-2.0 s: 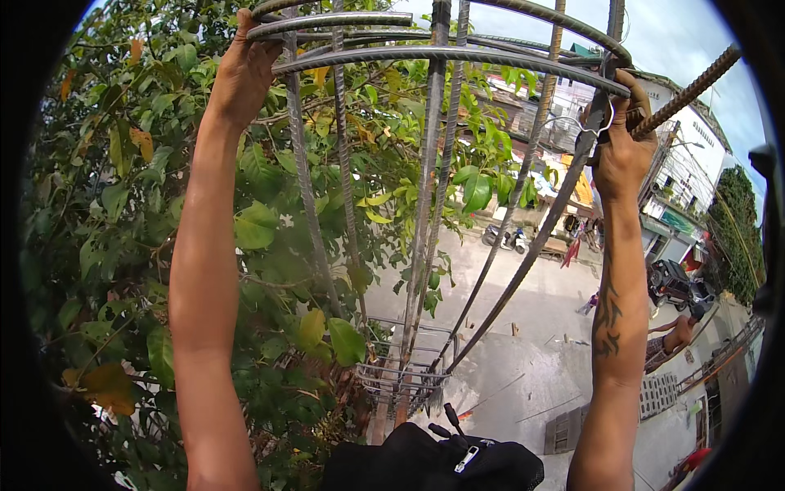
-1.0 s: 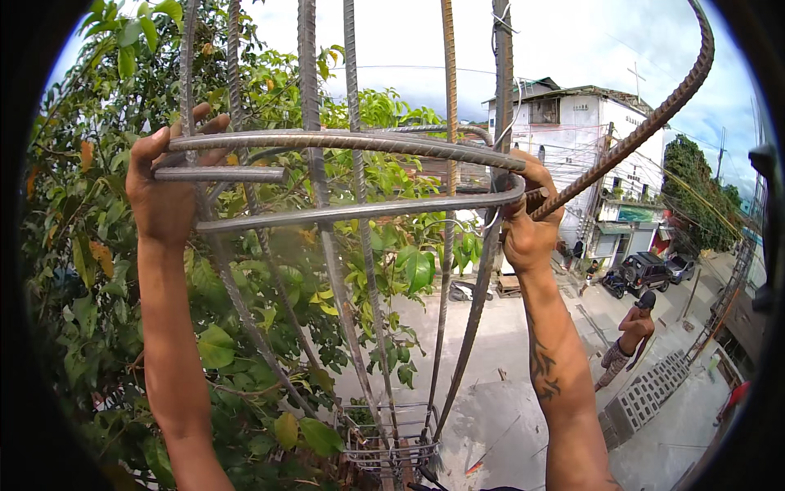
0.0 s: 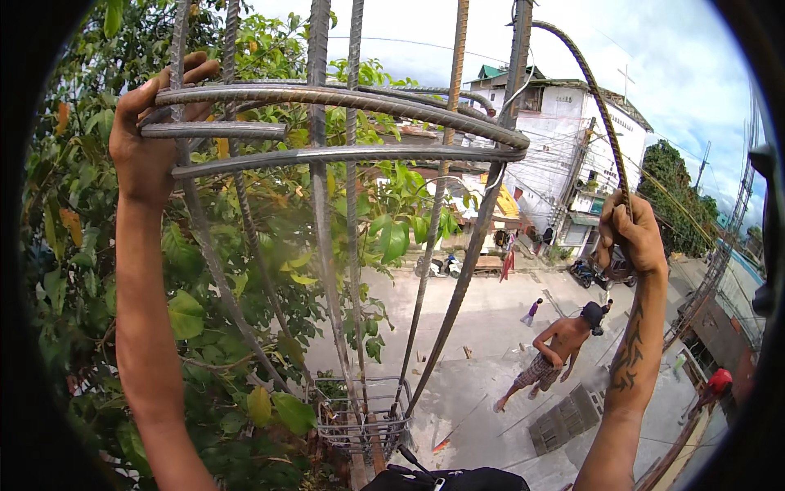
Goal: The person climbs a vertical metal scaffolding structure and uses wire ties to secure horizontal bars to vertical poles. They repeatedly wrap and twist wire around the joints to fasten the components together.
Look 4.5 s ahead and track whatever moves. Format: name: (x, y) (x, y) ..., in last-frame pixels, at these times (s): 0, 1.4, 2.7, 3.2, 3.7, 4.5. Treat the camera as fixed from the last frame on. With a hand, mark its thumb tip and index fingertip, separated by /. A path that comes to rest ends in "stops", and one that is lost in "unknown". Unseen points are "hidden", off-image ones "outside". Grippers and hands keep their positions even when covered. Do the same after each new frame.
hooked rebar tying tool: (610, 133) (537, 225) (587, 111) (564, 127) (570, 68) (536, 62)
rectangular rebar stirrup: (350, 152) (332, 207) (325, 197) (345, 276) stops
rectangular rebar stirrup: (337, 104) (332, 154) (335, 145) (341, 104) (344, 60) (341, 53)
twisted tie wire: (497, 178) (497, 178) (497, 178) (497, 178) (497, 178) (491, 104)
left hand: (140, 87)/(193, 57) (154, 122)/(193, 98) (151, 122)/(198, 112) (139, 75)/(181, 64) (141, 49)/(163, 40) (443, 116)/(420, 144)
right hand: (617, 209)/(605, 217) (587, 283)/(592, 270) (499, 168)/(482, 156) (529, 115)/(504, 111) (509, 53)/(504, 70) (497, 39)/(494, 54)

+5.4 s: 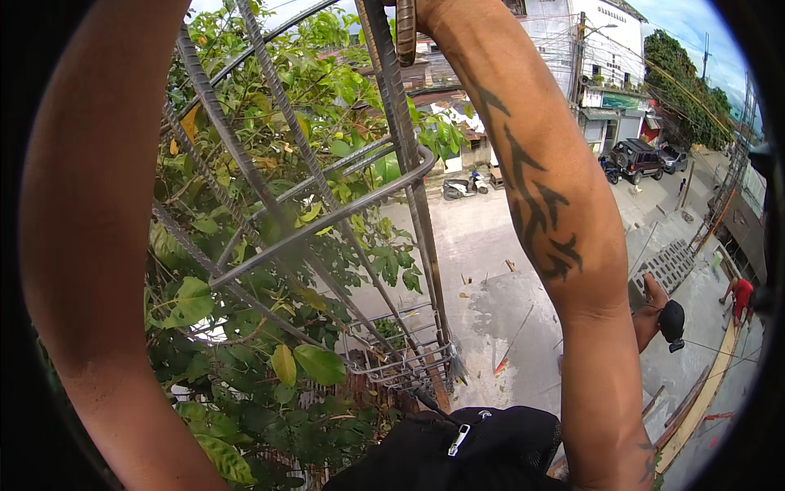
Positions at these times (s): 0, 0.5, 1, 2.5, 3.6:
hooked rebar tying tool: (406, 27) (446, 45) (480, 63) outside outside
rectangular rebar stirrup: (251, 49) (204, 110) (270, 37) (256, 23) (281, 7)
right hand: outside outside outside/(425, 32) outside outside

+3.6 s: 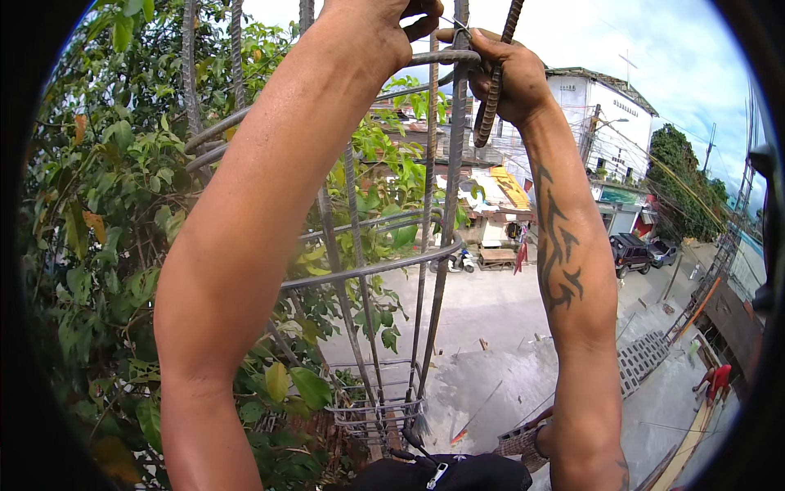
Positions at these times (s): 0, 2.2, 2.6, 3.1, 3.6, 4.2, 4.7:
hooked rebar tying tool: (507, 43) outside (513, 19) (478, 136) (578, 219) (556, 344) (535, 352)
rectangular rebar stirrup: (362, 252) (362, 252) (362, 252) (362, 252) (362, 252) (357, 301) (360, 301)
rectangular rebar stirrup: (386, 80) (358, 76) (382, 79) (285, 111) (267, 149) stops
left hand: outside outside outside (540, 24)/(521, 20) (161, 201)/(179, 170) (270, 305)/(278, 301) (268, 309)/(276, 302)
right hand: (475, 31)/(444, 36) (447, 44)/(449, 9) (463, 43)/(459, 6) (503, 48)/(469, 41) (580, 191)/(539, 200) (547, 360)/(536, 375) (521, 382)/(520, 378)

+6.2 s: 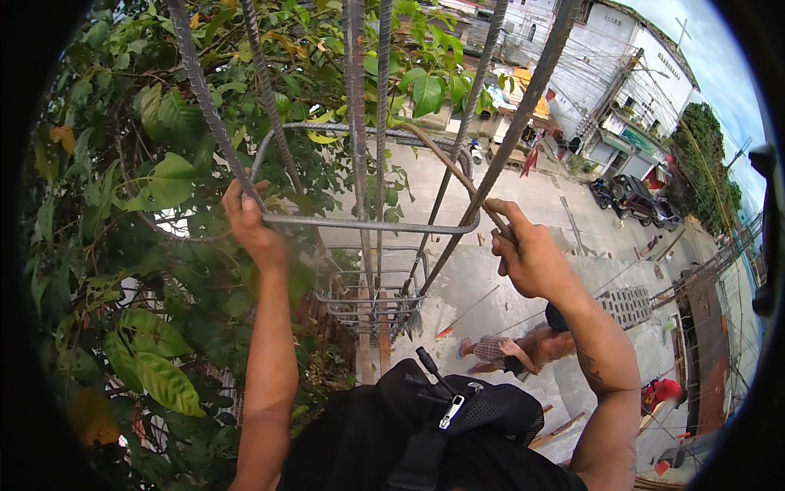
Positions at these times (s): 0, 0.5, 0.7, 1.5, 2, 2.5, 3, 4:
hooked rebar tying tool: (466, 182) (481, 179) (543, 188) (429, 237) (445, 199) (424, 231) (419, 237) (402, 257)
rectangular rebar stirrup: (365, 184) (362, 205) (366, 207) (367, 205) (369, 214) (367, 219) (370, 222) (369, 229)
left hand: (246, 200)/(245, 174) (263, 222)/(259, 199) (246, 215)/(259, 196) (261, 180)/(267, 178) (266, 203)/(272, 198) (270, 203)/(273, 206) (273, 205)/(276, 203) (275, 213)/(275, 212)
right hand: (501, 229)/(495, 190) (510, 240)/(507, 206) (530, 263)/(542, 232) (421, 276)/(432, 271) (406, 277)/(419, 280) (405, 277)/(419, 281) (404, 283)/(415, 289) (385, 292)/(401, 296)

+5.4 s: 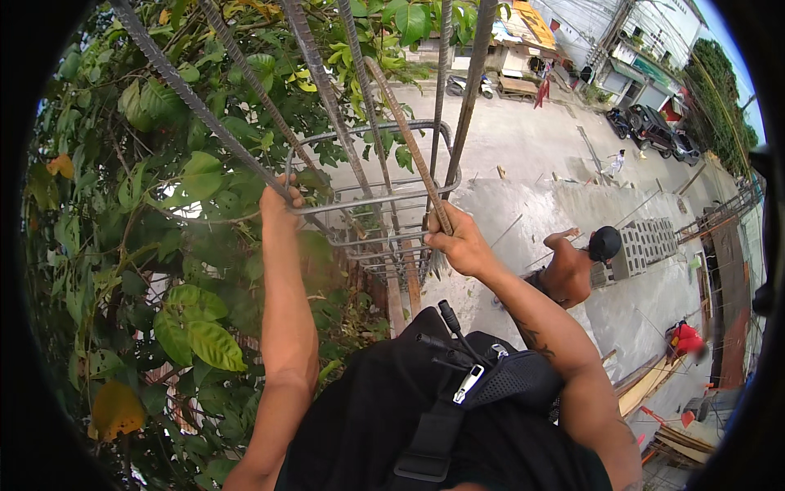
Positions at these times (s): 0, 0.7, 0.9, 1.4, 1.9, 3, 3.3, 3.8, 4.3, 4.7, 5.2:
hooked rebar tying tool: (417, 160) (401, 159) (409, 194) (406, 183) (538, 149) (465, 170) (476, 171) (478, 185) (475, 195) (476, 189) (482, 195)
rectangular rebar stirrup: (372, 172) (370, 176) (373, 177) (374, 178) (375, 178) (374, 187) (377, 186) (397, 180) (386, 157) stops
left hand: (280, 174)/(289, 176) (279, 180)/(287, 184) (281, 183)/(287, 188) (286, 181)/(289, 185) (286, 183)/(294, 183) (279, 202)/(299, 198) (282, 201)/(302, 197) (295, 217)/(307, 183) (301, 204)/(318, 188) (300, 203)/(316, 182) (307, 203)/(313, 186)
right hand: (426, 238)/(435, 230) (404, 231)/(405, 227) (400, 240)/(407, 237) (406, 247)/(414, 244) (462, 232)/(469, 238) (440, 208)/(434, 207) (443, 206)/(437, 209) (456, 202)/(443, 196) (456, 194)/(448, 183) (452, 190)/(446, 180) (464, 200)/(458, 182)

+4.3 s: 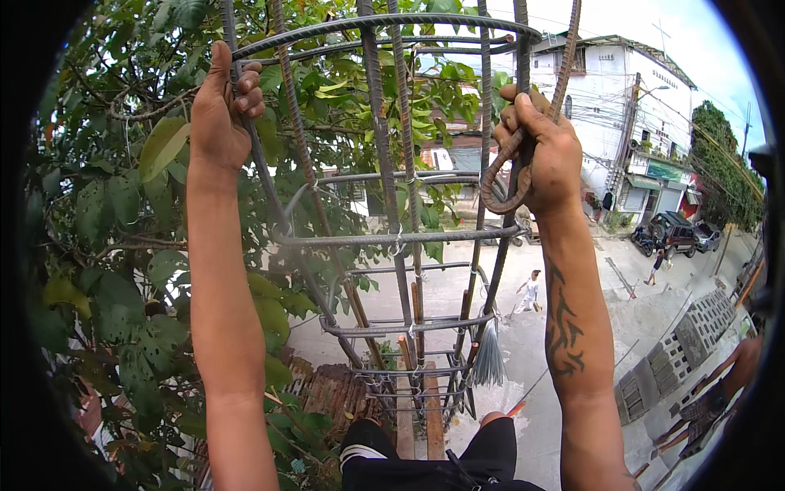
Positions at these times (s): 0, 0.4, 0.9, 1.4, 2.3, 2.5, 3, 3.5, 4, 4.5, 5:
hooked rebar tying tool: (558, 96) (556, 84) (571, 85) (492, 184) (507, 196) (517, 189) (517, 187) (509, 191) (499, 187) (526, 107) (532, 111)
short piece of tie wire: hidden hidden hidden hidden hidden hidden hidden hidden (493, 332) (464, 379) (485, 376)
left hand: (213, 46)/(255, 64) (213, 49)/(259, 64) (221, 52)/(251, 70) (472, 357)/(466, 346) (505, 315)/(498, 311) (514, 309)/(509, 311) (514, 307)/(515, 308) (510, 307)/(511, 312) (496, 344)/(490, 346) (479, 380)/(476, 382) (491, 377)/(494, 378)
right hand: (522, 92)/(502, 92) (510, 95)/(496, 98) (541, 89)/(518, 94) (498, 115)/(486, 131) (508, 125)/(503, 147) (519, 122)/(515, 133) (520, 115)/(515, 130) (506, 120)/(505, 146) (493, 134)/(489, 149) (498, 131)/(491, 131) (502, 132)/(495, 142)

